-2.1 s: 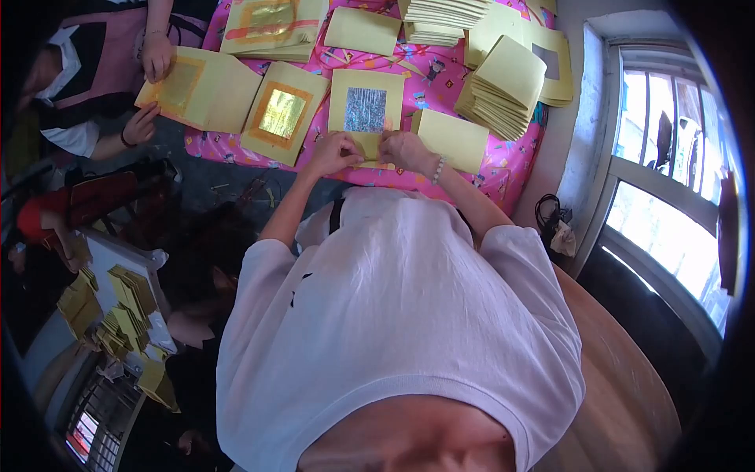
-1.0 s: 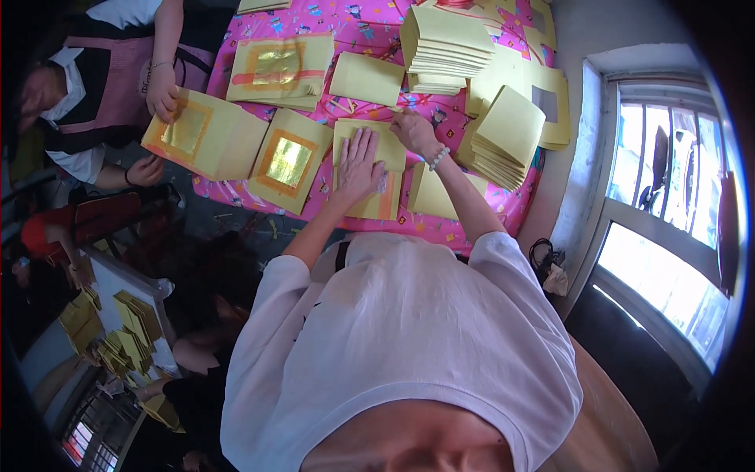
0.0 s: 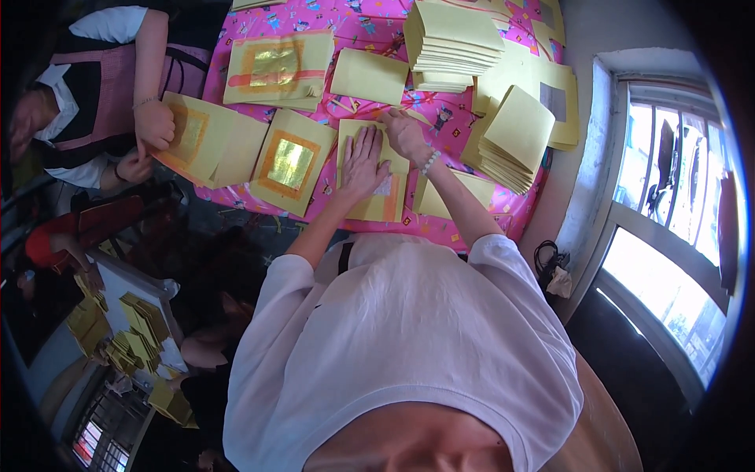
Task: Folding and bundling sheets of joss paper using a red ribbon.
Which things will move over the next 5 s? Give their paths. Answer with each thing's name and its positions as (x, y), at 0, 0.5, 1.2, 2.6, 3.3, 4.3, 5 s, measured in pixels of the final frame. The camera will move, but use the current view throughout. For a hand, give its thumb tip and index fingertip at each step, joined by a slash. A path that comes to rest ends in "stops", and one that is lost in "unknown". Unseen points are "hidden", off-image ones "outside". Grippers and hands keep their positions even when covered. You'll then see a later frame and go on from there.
yellow joss paper bunch with silver foil: (374, 146) (374, 146) (374, 147) (434, 199) (452, 190) (459, 194) (459, 194)
right hand: (389, 129)/(381, 119) (394, 170)/(397, 159) (396, 165)/(395, 164) (463, 215)/(473, 201) (477, 203)/(486, 192) (391, 213)/(391, 201) (386, 208)/(392, 203)

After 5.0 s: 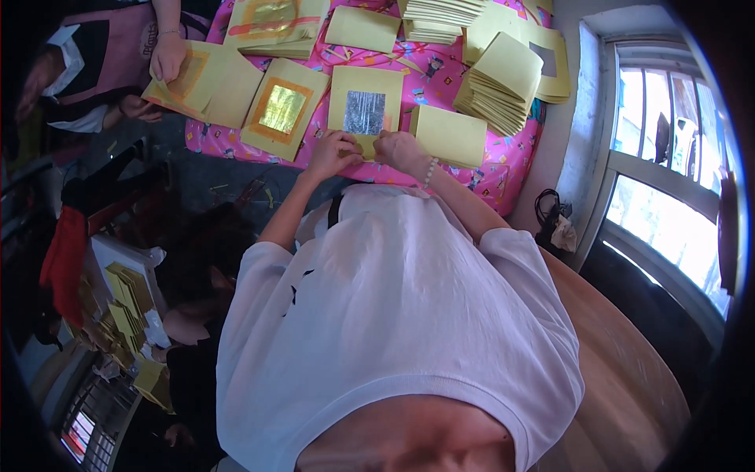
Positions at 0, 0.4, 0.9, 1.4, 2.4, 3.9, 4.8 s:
yellow joss paper bunch with silver foil: (365, 112) (364, 112) (364, 114) (364, 106) hidden (365, 96) (362, 85)
left hand: (358, 158)/(357, 152) (359, 154)/(355, 150) (359, 151)/(356, 148) (359, 146)/(359, 129) unknown
right hand: (378, 155)/(384, 150) (376, 155)/(382, 150) (376, 151)/(381, 147) (379, 133)/(383, 131) (385, 77)/(381, 71) (387, 115)/(386, 111) (389, 110)/(396, 94)

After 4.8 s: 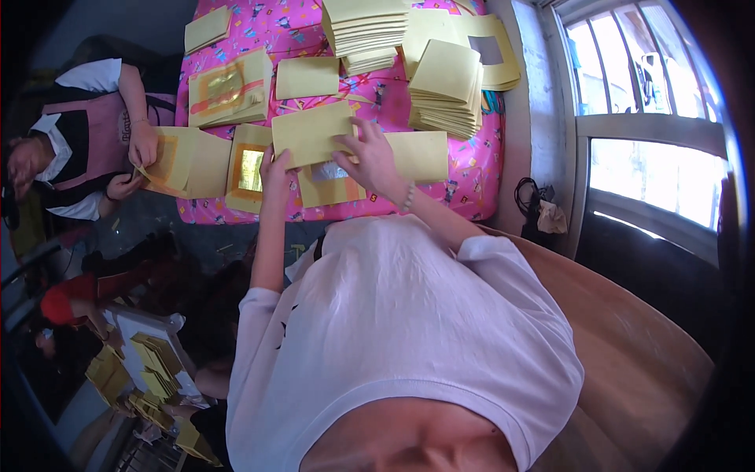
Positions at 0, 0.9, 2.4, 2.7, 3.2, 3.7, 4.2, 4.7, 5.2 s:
yellow joss paper bunch with silver foil: (315, 135) (410, 155) stops
yellow joss paper bunch with silver foil: (330, 183) (330, 183) (311, 164) (305, 165) (308, 165) (309, 165) (309, 163) (306, 137) (291, 122)
left hand: (287, 150)/(282, 140) (392, 166)/(375, 156) (331, 206)/(326, 186) (330, 204)/(325, 197) (331, 195)/(324, 191) (330, 194)/(324, 189) (329, 192)/(323, 189) (332, 178)/(324, 156) (342, 156)/(324, 131)
right hand: (342, 152)/(344, 136) (443, 162)/(444, 152) (351, 197)/(343, 184) (354, 197)/(353, 188) (351, 192)/(353, 186) (350, 188)/(352, 184) (348, 186)/(351, 182) (338, 145)/(343, 142) (338, 123)/(342, 120)

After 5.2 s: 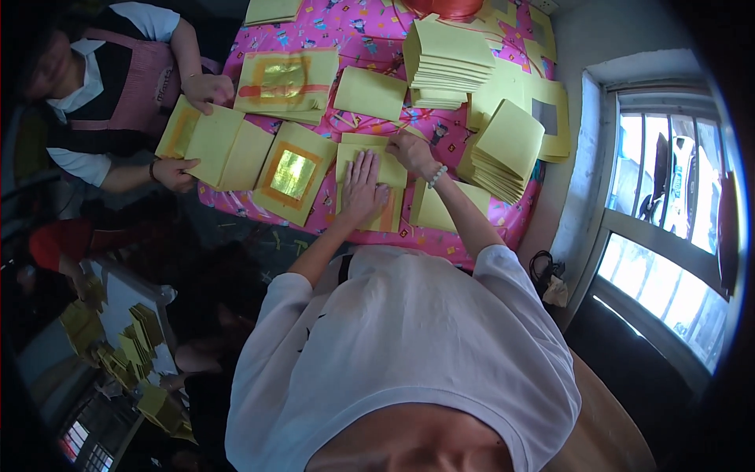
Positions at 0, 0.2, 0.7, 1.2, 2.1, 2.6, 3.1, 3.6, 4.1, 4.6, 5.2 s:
yellow joss paper bunch with silver foil: (372, 162) (372, 159) (373, 159) (374, 160) (372, 162) (371, 158) (374, 163) (445, 206) (447, 204) (450, 205) (456, 205)
yellow joss paper bunch with silver foil and red mark: hidden hidden hidden hidden hidden hidden (413, 231) (413, 231) (413, 231) (413, 231) (378, 206)
right hand: (388, 148)/(393, 146) (389, 141)/(393, 138) (389, 144)/(389, 134) (386, 145)/(383, 135) (394, 180)/(393, 176) (388, 176)/(388, 170) (393, 192)/(399, 180) (476, 222)/(478, 212) (477, 215)/(478, 207) (481, 217)/(481, 208) (390, 225)/(391, 213)

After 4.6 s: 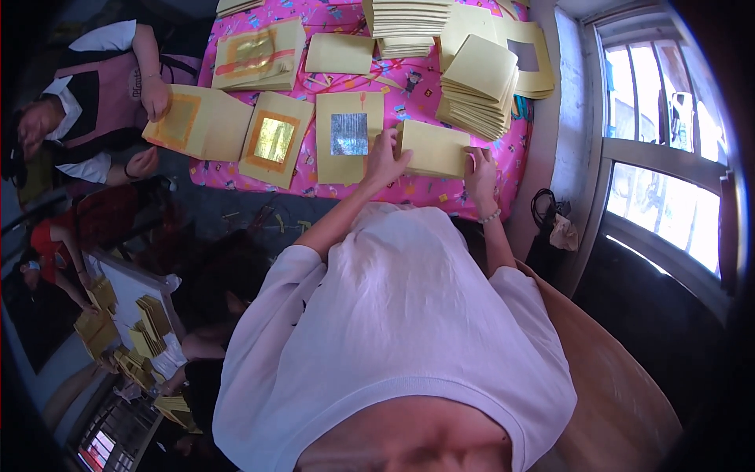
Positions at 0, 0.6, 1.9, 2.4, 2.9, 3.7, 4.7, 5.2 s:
yellow joss paper bunch with silver foil and red mark: (349, 135) (335, 134) (334, 138) (337, 140) (335, 130) (343, 106) (356, 122) (348, 129)
left hand: (409, 155)/(394, 134) (349, 184)/(344, 167) (350, 175)/(347, 169) (349, 174)/(347, 169) (340, 152)/(337, 151) (324, 144)/(301, 114) (328, 139)/(321, 123) (361, 137)/(353, 133)
right hand: (470, 159)/(469, 149) (374, 175)/(372, 162) (371, 173)/(373, 168) (370, 171)/(372, 165) (366, 161)/(370, 155) (366, 134)/(364, 116) (383, 127)/(383, 114) (373, 153)/(370, 118)

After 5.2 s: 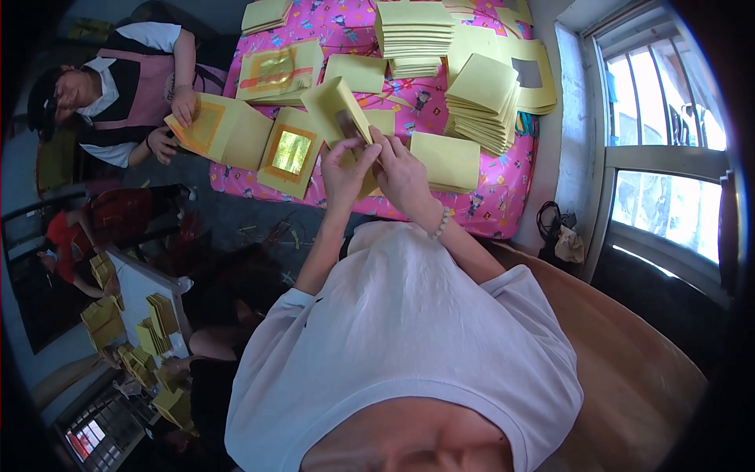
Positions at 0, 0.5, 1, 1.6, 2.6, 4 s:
yellow joss paper bunch with silver foil and red mark: (347, 125) (360, 133) (361, 130) (360, 119) (329, 110) (346, 140)
single yellow joss paper sheet: hidden hidden hidden (386, 132) (528, 27) (526, 80)
left hand: (370, 149)/(363, 145) (373, 150)/(376, 149) (380, 145)/(377, 150) (379, 132)/(375, 142) (312, 119)/(327, 109) (326, 138)/(338, 131)
right hand: (381, 164)/(377, 130) (385, 164)/(389, 134) (391, 160)/(382, 141) (396, 143)/(382, 134) (567, 34)/(570, 40) (487, 57)/(486, 29)

